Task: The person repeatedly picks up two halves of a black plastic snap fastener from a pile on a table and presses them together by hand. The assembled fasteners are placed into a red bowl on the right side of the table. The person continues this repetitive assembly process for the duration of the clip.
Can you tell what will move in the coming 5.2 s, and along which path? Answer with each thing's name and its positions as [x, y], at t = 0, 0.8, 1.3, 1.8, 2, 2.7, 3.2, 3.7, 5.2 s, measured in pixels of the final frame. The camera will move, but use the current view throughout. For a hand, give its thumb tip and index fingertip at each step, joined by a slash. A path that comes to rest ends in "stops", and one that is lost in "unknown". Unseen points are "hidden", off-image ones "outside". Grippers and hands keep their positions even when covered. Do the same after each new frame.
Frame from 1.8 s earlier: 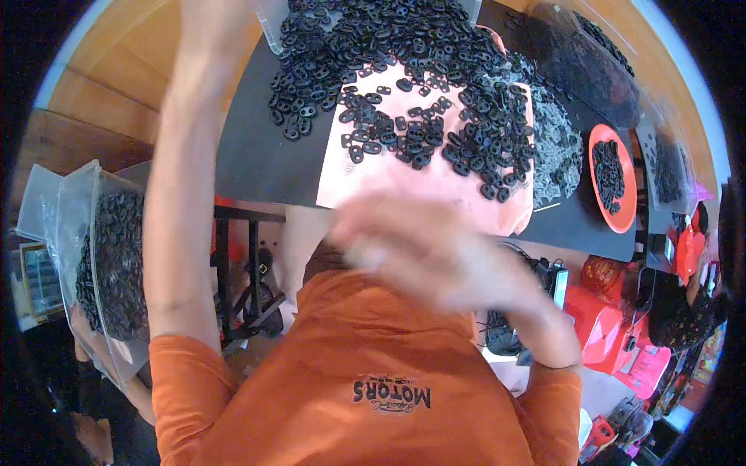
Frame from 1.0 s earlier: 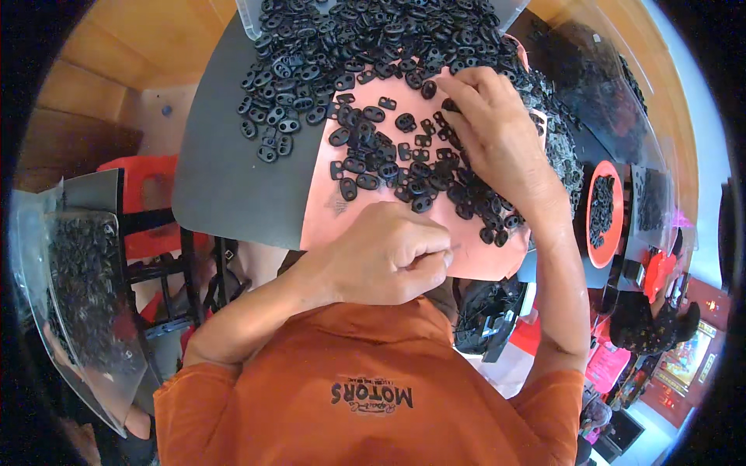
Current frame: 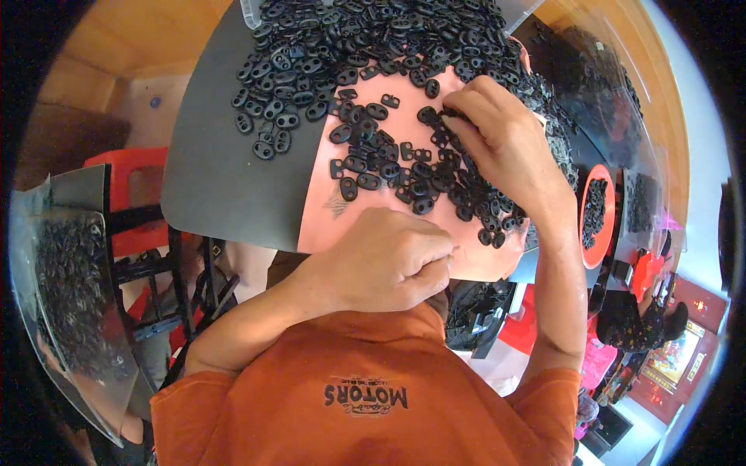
black plastic fastener insert: hidden hidden [450, 130] [466, 176] [465, 186] [462, 220] [458, 249] [454, 250] [450, 248]
left hand: [442, 259]/[420, 263] [409, 184]/[398, 194] [432, 134]/[420, 146] [450, 210]/[443, 194] [444, 230]/[429, 225] [429, 208]/[420, 207] [465, 233]/[444, 251] [448, 251]/[426, 266] [445, 248]/[425, 256]
right hand: [462, 121]/[464, 112] [452, 126]/[454, 126] [471, 130]/[474, 137] [474, 181]/[469, 193] [460, 205]/[461, 215] [456, 189]/[452, 198] [476, 241]/[460, 238] [520, 195]/[525, 178] [490, 136]/[495, 131]

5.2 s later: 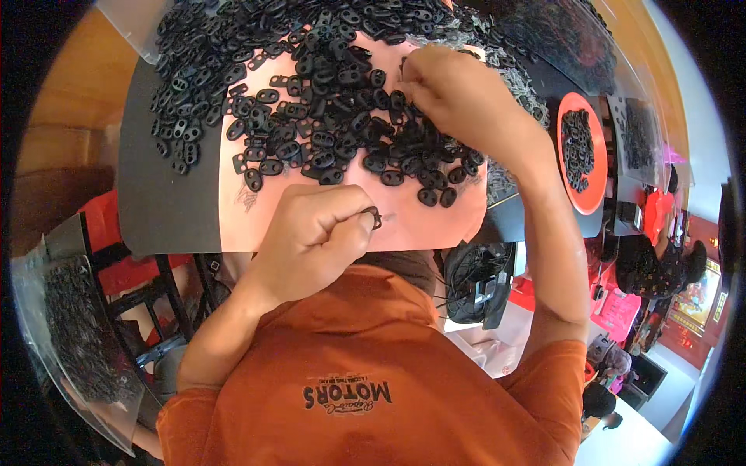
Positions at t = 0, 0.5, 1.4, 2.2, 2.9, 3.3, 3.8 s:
black plastic fastener insert: [373, 218] [372, 219] [374, 207] [367, 190] [354, 198] [361, 200] [367, 212]
left hand: [365, 219]/[346, 232] [363, 221]/[347, 236] [359, 211]/[361, 225] [354, 196]/[365, 206] [349, 202]/[364, 214] [350, 207]/[363, 222] [355, 217]/[359, 232]
right hand: [414, 83]/[421, 77] [452, 94]/[457, 84] [436, 83]/[431, 76] [378, 175]/[389, 179] [361, 187]/[374, 189] [368, 193]/[374, 183] [377, 195]/[379, 186]

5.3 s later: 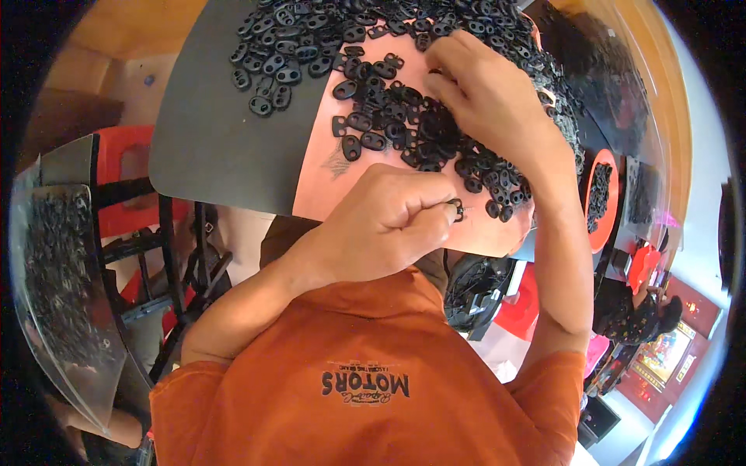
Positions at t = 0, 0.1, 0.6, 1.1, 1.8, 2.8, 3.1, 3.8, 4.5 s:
black plastic fastener insert: [456, 210] [454, 209] [455, 208] [457, 206] [447, 194] [453, 207] [453, 206] stops
left hand: [445, 212]/[427, 227] [442, 213]/[424, 225] [447, 213]/[426, 227] [447, 207]/[432, 227] [435, 196]/[436, 215] [442, 208]/[426, 225] [445, 208]/[427, 224] [440, 209]/[432, 223] [439, 204]/[433, 221]
right hand: [440, 73]/[442, 63] [454, 77]/[450, 64] [404, 63]/[409, 51] [412, 57]/[424, 53] [471, 120]/[473, 130] [430, 44]/[417, 31] [404, 46]/[394, 33] [445, 74]/[433, 57] [422, 72]/[435, 61]

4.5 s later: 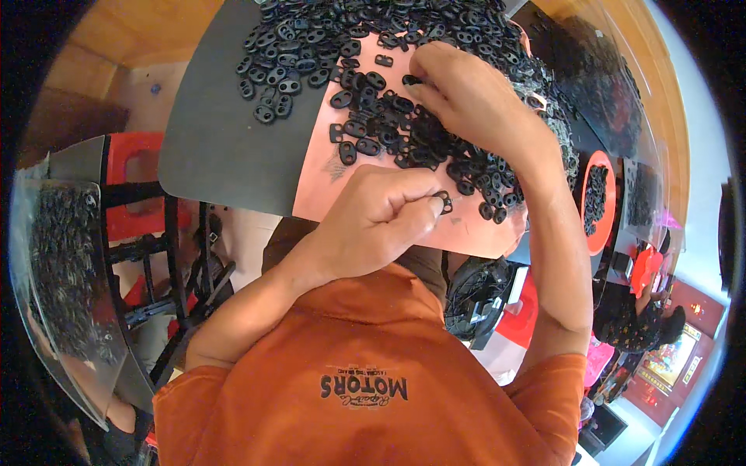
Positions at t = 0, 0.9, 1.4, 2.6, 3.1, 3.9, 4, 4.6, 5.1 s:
black plastic fastener insert: [444, 202] [431, 193] [435, 206] [420, 186] [425, 187] [435, 194] [435, 194] [438, 195] [435, 187]
black oval fastener shell: [413, 80] [482, 193] [488, 230] [447, 215] [446, 213] [469, 212] [470, 214] [455, 214] [443, 209]
small metal spring: hidden [444, 189] [448, 207] [435, 182] [439, 180] [445, 194] [445, 194] hidden hidden
left hand: [431, 205]/[426, 222] [421, 188]/[416, 214] [426, 200]/[412, 227] [406, 185]/[410, 211] [409, 184]/[415, 209] [424, 197]/[428, 210] [426, 198]/[431, 210] [432, 195]/[424, 221] [430, 187]/[425, 221]
right hand: [415, 82]/[428, 72] [469, 150]/[471, 186] [467, 181]/[470, 210] [446, 178]/[433, 189] [444, 182]/[430, 183] [468, 176]/[465, 195] [469, 176]/[467, 196] [454, 178]/[456, 198] [438, 199]/[457, 177]

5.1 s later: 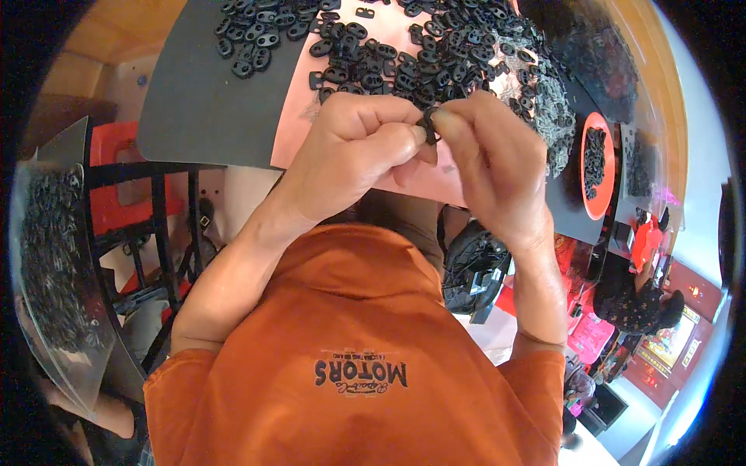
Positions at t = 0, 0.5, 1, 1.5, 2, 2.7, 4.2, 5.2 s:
black plastic fastener insert: [424, 126] [429, 135] [435, 145] [436, 150] [437, 153] [432, 161] [442, 164] hidden
black oval fastener shell: [430, 125] [434, 142] [429, 156] [434, 162] [443, 153] [430, 168] [440, 172] hidden
left hand: [418, 127]/[415, 163] [410, 131]/[403, 166] [422, 128]/[414, 165] [417, 142]/[400, 177] [423, 143]/[396, 173] [417, 145]/[399, 179] [427, 154]/[400, 185] [438, 162]/[392, 191]
right hand: [427, 138]/[448, 116] [409, 172]/[438, 125] [421, 185]/[444, 118] [418, 183]/[443, 140] [427, 175]/[439, 179] [427, 187]/[434, 133] [443, 178]/[453, 149] [560, 128]/[557, 116]

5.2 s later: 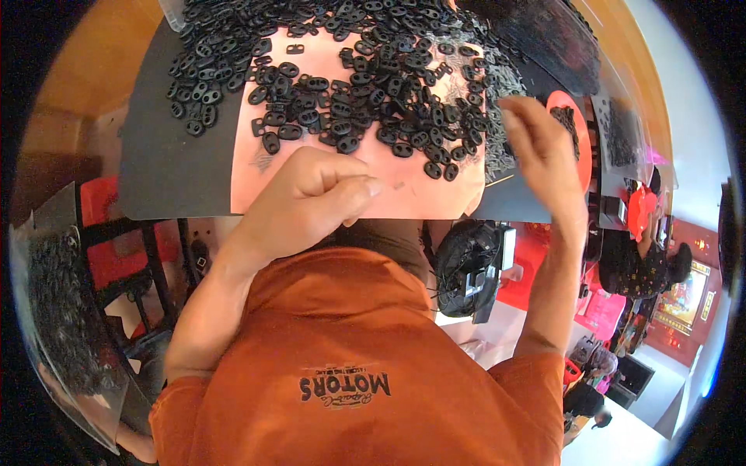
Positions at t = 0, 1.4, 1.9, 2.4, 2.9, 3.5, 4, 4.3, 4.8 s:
black plastic fastener insert: hidden hidden [353, 128] [363, 181] [370, 196] [376, 189] [377, 183] [383, 183] [384, 183]
left hand: [377, 184]/[338, 220] [378, 175]/[352, 209] [331, 128]/[360, 152] [354, 159]/[357, 193] [363, 205]/[355, 209] [371, 196]/[360, 203] [365, 179]/[362, 193] [370, 180]/[365, 191] [373, 183]/[367, 189]
right hand: [513, 118]/[510, 105] [357, 53]/[370, 59] [362, 130]/[363, 124] [376, 165]/[381, 183] [385, 198]/[380, 201] [390, 195]/[395, 180] [377, 78]/[383, 56] [439, 72]/[438, 62] [442, 78]/[438, 68]

